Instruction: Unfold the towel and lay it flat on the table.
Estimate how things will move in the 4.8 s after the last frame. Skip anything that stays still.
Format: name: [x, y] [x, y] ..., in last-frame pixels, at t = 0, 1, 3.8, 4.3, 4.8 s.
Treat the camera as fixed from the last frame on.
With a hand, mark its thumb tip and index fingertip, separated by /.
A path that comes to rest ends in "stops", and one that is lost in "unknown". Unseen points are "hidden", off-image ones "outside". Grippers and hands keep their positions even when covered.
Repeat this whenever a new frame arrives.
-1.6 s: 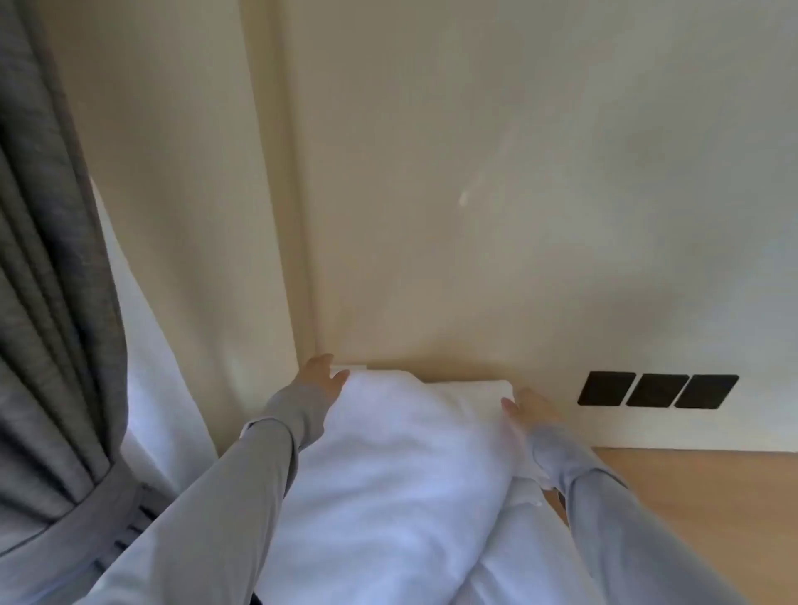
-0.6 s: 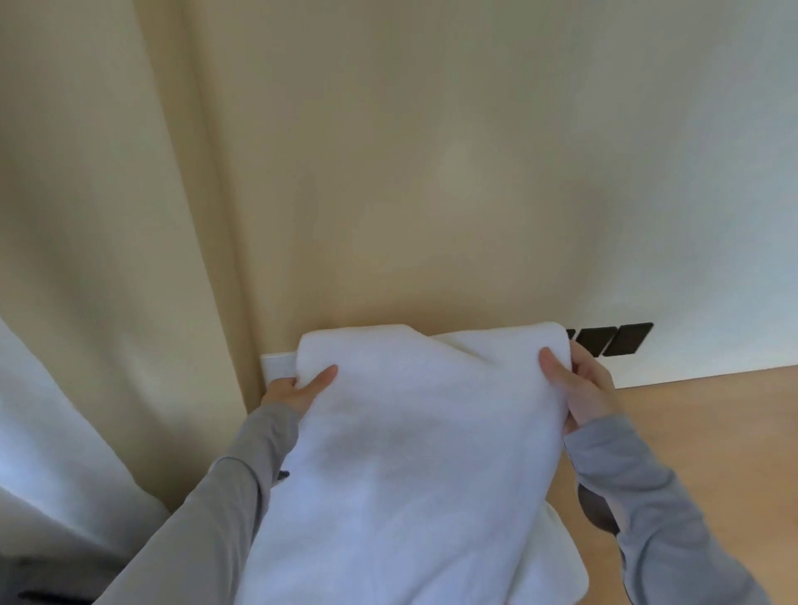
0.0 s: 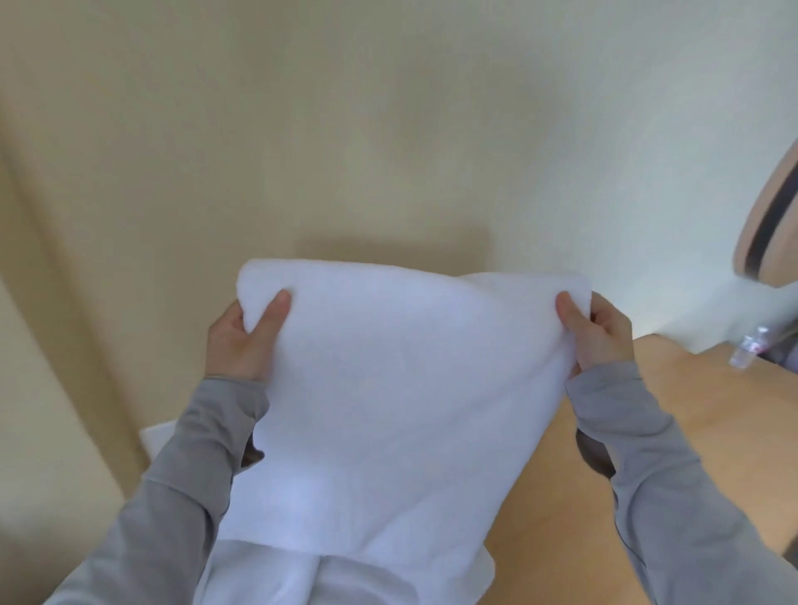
white towel: [393, 412] [765, 415] [662, 475] [665, 454] [663, 451]
left hand: [284, 292]/[283, 298] [693, 286]/[657, 301] [585, 465]/[563, 484] [574, 450]/[531, 450] [644, 515]/[593, 497]
right hand: [556, 295]/[560, 314] outside [720, 414]/[716, 418] [737, 395]/[738, 375] [682, 454]/[660, 431]

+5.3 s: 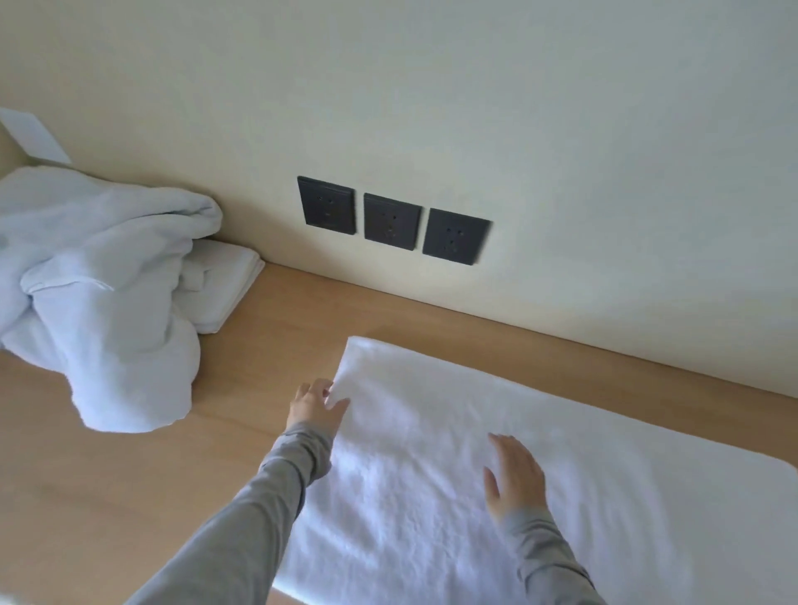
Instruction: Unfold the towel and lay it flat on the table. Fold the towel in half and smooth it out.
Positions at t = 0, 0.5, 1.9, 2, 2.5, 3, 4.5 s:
white towel: [536, 518] [516, 474] [518, 451] [516, 455] [518, 459] [502, 480] outside
left hand: [346, 400]/[332, 387] [355, 377]/[354, 360] [365, 342]/[356, 336] [368, 340]/[365, 337] [374, 348]/[379, 339] [375, 372]/[379, 359] unknown
right hand: [484, 462]/[490, 427] [367, 352]/[367, 325] [381, 348]/[381, 346] [383, 346]/[382, 345] [390, 341]/[384, 334] [417, 325]/[419, 326] unknown

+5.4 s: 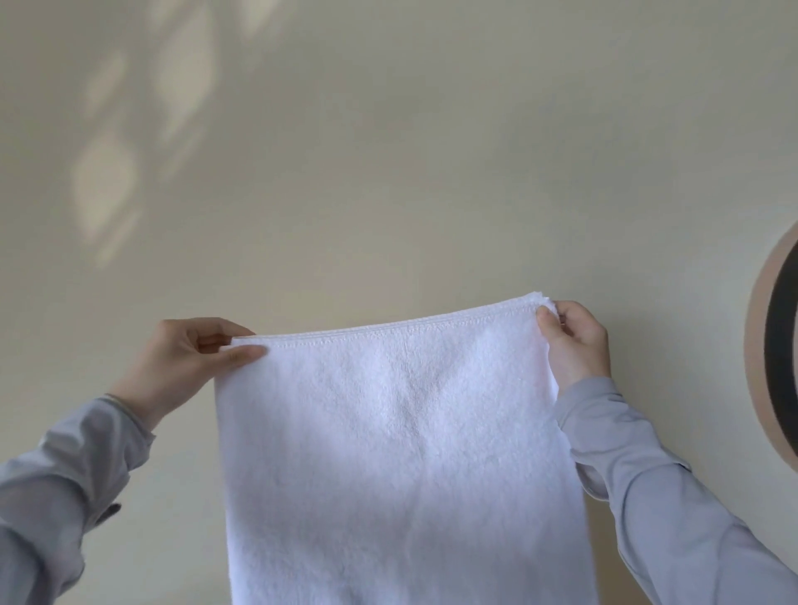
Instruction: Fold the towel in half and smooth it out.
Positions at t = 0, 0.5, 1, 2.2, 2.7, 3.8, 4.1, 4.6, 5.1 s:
white towel: [399, 536] [555, 517] outside outside outside outside outside outside outside
left hand: [262, 349]/[257, 342] [448, 293]/[438, 291] outside outside outside outside outside outside outside
right hand: [539, 310]/[536, 320] [719, 250]/[727, 260] [528, 403]/[526, 406] outside outside outside outside outside outside

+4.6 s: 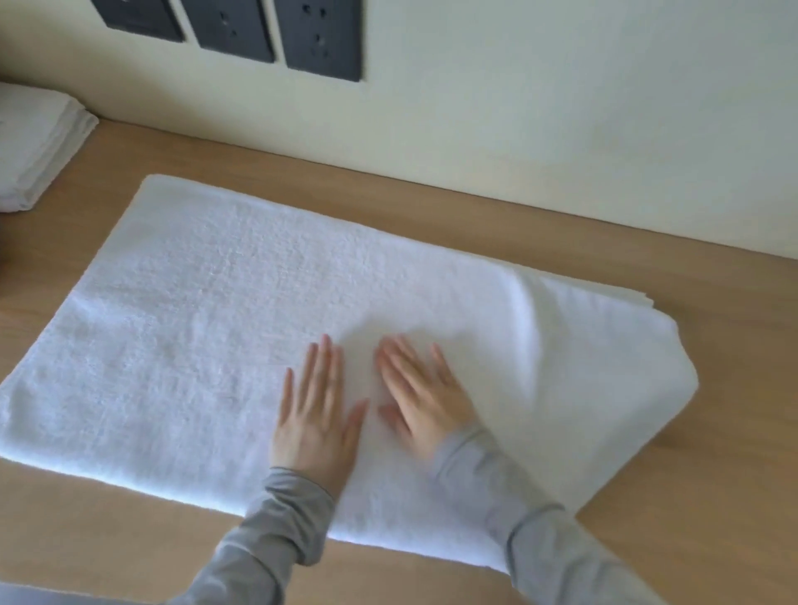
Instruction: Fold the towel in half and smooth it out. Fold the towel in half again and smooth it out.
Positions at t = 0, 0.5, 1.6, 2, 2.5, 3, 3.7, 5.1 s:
white towel: [343, 349] [351, 359] [386, 375] [380, 364] [410, 370] [433, 365] [463, 345] [426, 349]
left hand: [361, 389]/[331, 350] [525, 583]/[548, 470] [538, 472]/[515, 387] [521, 425]/[509, 357] [509, 285]/[499, 250] [483, 281]/[493, 273] [629, 339]/[648, 310] [604, 348]/[569, 289]
right hand: [387, 396]/[387, 353] [641, 415]/[665, 395] [666, 540]/[681, 542] [684, 577]/[696, 587] [701, 349]/[695, 323] [667, 315]/[679, 311] [683, 335]/[690, 324] [704, 311]/[698, 308]

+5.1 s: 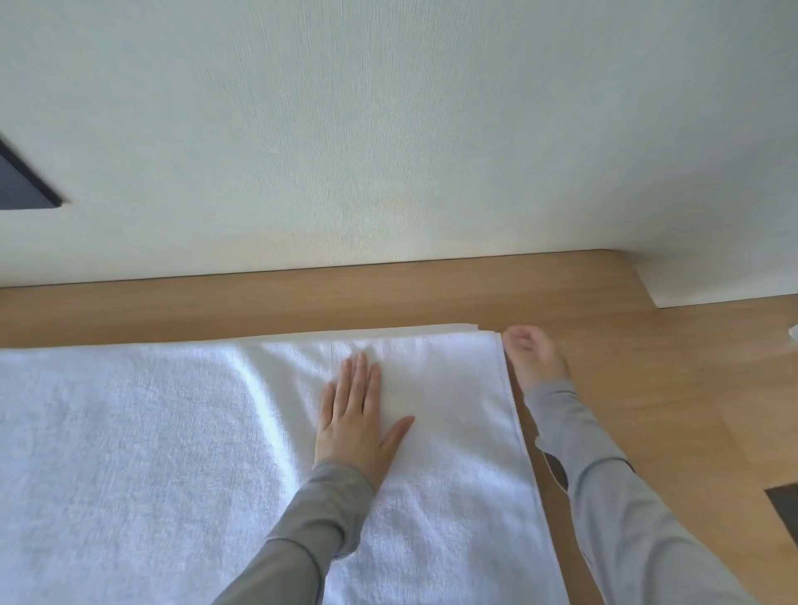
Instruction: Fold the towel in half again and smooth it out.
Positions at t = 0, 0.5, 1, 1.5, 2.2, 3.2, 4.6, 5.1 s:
white towel: [206, 480] [235, 486] [222, 484] [216, 480] [240, 452] [281, 445] [294, 461] [288, 457]
left hand: [411, 408]/[368, 353] [300, 342]/[274, 333] [187, 343]/[155, 360] [184, 336]/[157, 347] [423, 307]/[431, 310] [463, 302]/[462, 309] [456, 286]/[454, 273] [455, 277]/[451, 277]
right hand: [505, 334]/[505, 330] [454, 342]/[453, 334] [451, 328]/[453, 318] [441, 322]/[453, 314] [468, 347]/[466, 333] [475, 320]/[478, 318] [523, 550]/[534, 560] [531, 582]/outside

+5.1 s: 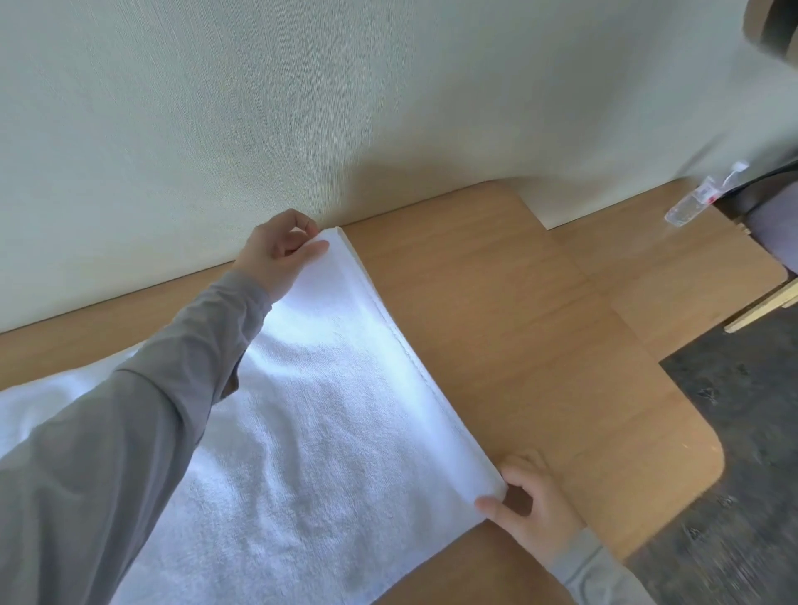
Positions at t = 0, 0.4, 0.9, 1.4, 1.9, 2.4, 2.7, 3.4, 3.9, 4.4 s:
white towel: [218, 474] [206, 468] [209, 465] [210, 468] [205, 468] [252, 475] [235, 480] [170, 514] stops
left hand: [323, 241]/[314, 243] [314, 240]/[306, 238] [323, 243]/[315, 242] [327, 244]/[318, 244] [323, 239]/[317, 239] [352, 245]/[351, 247] [391, 280]/[386, 251] [331, 402]/[314, 355] [114, 474]/[62, 444] [114, 476]/[62, 444]
right hand: [470, 502]/[503, 509] [462, 521]/[458, 467] [463, 513]/[453, 460] [468, 503]/[486, 494] [477, 519]/[487, 509] [495, 503]/[508, 505] [516, 491]/[529, 489] [452, 466]/[462, 418] [208, 525]/[197, 466] [349, 308]/[370, 269]

